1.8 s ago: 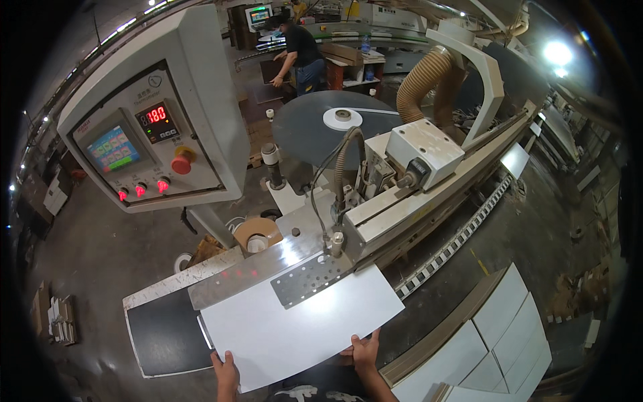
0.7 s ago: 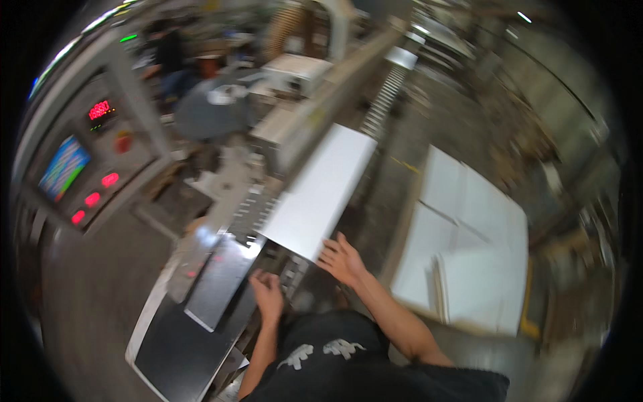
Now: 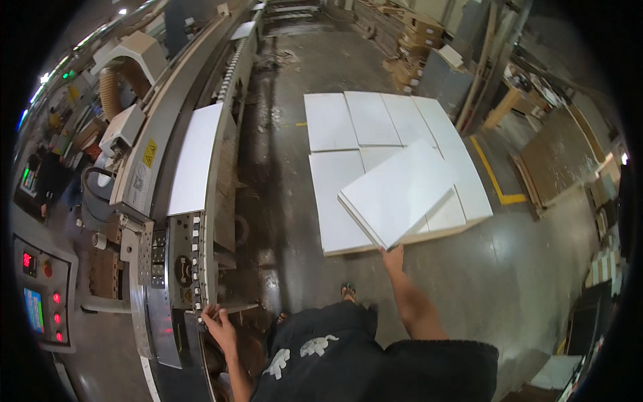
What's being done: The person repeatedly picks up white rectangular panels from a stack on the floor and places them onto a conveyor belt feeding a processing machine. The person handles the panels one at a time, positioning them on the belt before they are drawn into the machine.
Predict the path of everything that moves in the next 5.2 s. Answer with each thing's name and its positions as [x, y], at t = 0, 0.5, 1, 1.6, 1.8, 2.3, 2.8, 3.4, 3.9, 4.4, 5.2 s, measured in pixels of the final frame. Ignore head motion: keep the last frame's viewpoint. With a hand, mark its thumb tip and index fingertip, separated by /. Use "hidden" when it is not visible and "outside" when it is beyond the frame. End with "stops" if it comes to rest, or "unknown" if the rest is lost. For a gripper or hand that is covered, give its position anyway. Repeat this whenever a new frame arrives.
white rectangular panel: [399, 193] [407, 194] [385, 223] [317, 263] [227, 321] [178, 355] [168, 331] [158, 247] [170, 225] [177, 198] [230, 52]
white rectangular panel: hidden hidden [393, 191] [393, 191] [393, 191] [393, 191] [393, 191] [393, 191] [393, 191] [393, 191] [406, 193]
left hand: [221, 311]/[211, 304] [326, 283]/[316, 275] [338, 259]/[339, 268] [234, 318]/[240, 320] [208, 373]/[218, 373] [211, 401]/[220, 400] [208, 391]/[212, 395] [192, 358]/[196, 366] [186, 312]/[184, 312] [179, 262]/[185, 262] [336, 239]/[336, 244]
right hand: [381, 246]/[399, 243] [388, 250]/[389, 251] [367, 276]/[365, 282] [362, 267]/[352, 273] [307, 277]/[304, 282] [225, 299]/[230, 300] [225, 293]/[225, 264] [216, 252]/[224, 227] [225, 220]/[233, 219] [307, 270]/[309, 268] [382, 240]/[392, 254]

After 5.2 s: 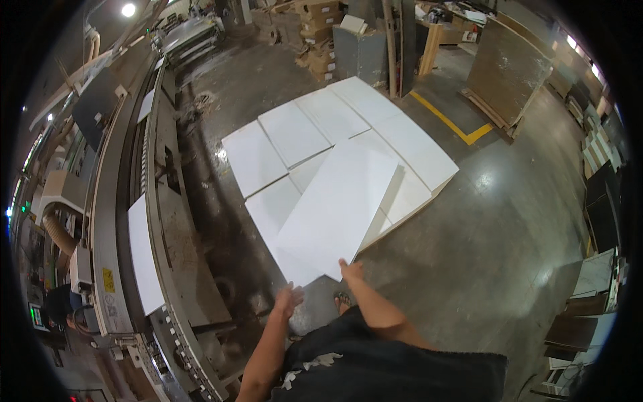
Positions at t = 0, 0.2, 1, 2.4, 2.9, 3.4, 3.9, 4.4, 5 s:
white rectangular panel: [334, 211] [335, 208] [329, 220] outside outside [177, 375] [173, 341] [169, 309] [119, 221]
left hand: [291, 283]/[296, 284] [315, 261]/[318, 266] [304, 280]/[303, 284] outside outside outside [215, 394]/[226, 396] [188, 355]/[197, 354] [247, 306]/[243, 304]
right hand: [339, 259]/[358, 265] [337, 263]/[354, 264] [340, 282]/[345, 283] [225, 381]/[216, 361] [223, 370]/[211, 348] [200, 343]/[194, 318] [188, 311]/[193, 300] [321, 304]/[321, 309] [333, 278]/[329, 284]

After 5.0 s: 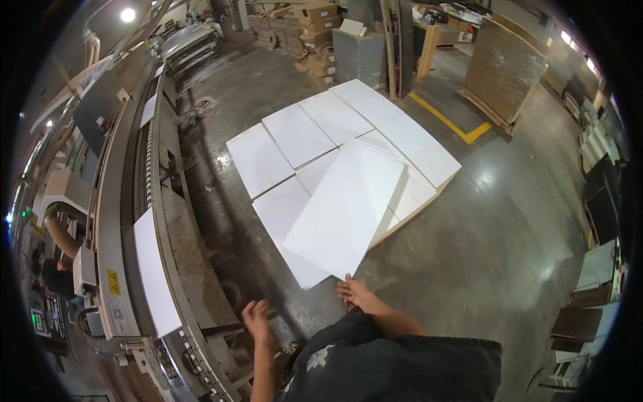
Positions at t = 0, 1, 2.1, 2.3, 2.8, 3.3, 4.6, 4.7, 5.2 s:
white rectangular panel: [347, 208] [299, 313] outside outside [200, 400] [176, 371] [137, 230] stops
white rectangular panel: hidden hidden [337, 219] [337, 219] [337, 219] [337, 219] [341, 204] [344, 203] [348, 203]
left hand: [259, 304]/[255, 302] [256, 391]/[266, 391] outside outside outside outside [197, 359]/[193, 363] [220, 346]/[214, 349] [297, 276]/[296, 273]
right hand: [345, 275]/[340, 281] [343, 294]/[336, 301] [231, 389]/[238, 386] [232, 389]/[239, 385] [230, 358]/[240, 347] [203, 334]/[215, 324] [350, 272]/[364, 264] [349, 274]/[363, 269] [363, 261]/[364, 267]

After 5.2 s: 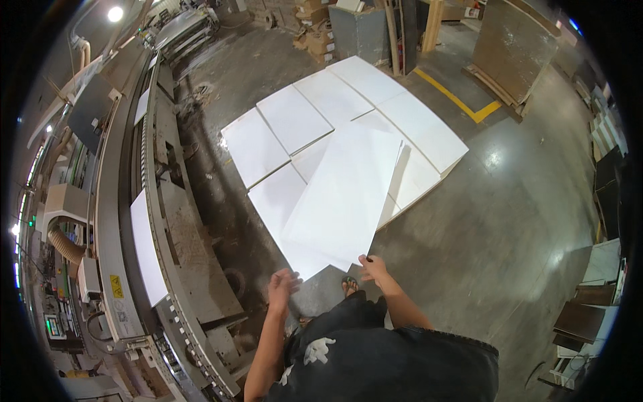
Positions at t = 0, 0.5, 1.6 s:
white rectangular panel: [342, 199] [345, 235] outside
left hand: [289, 275]/[288, 271] [316, 292]/[322, 296] outside
right hand: [359, 257]/[361, 262] [359, 291]/[358, 294] [245, 363]/[247, 360]

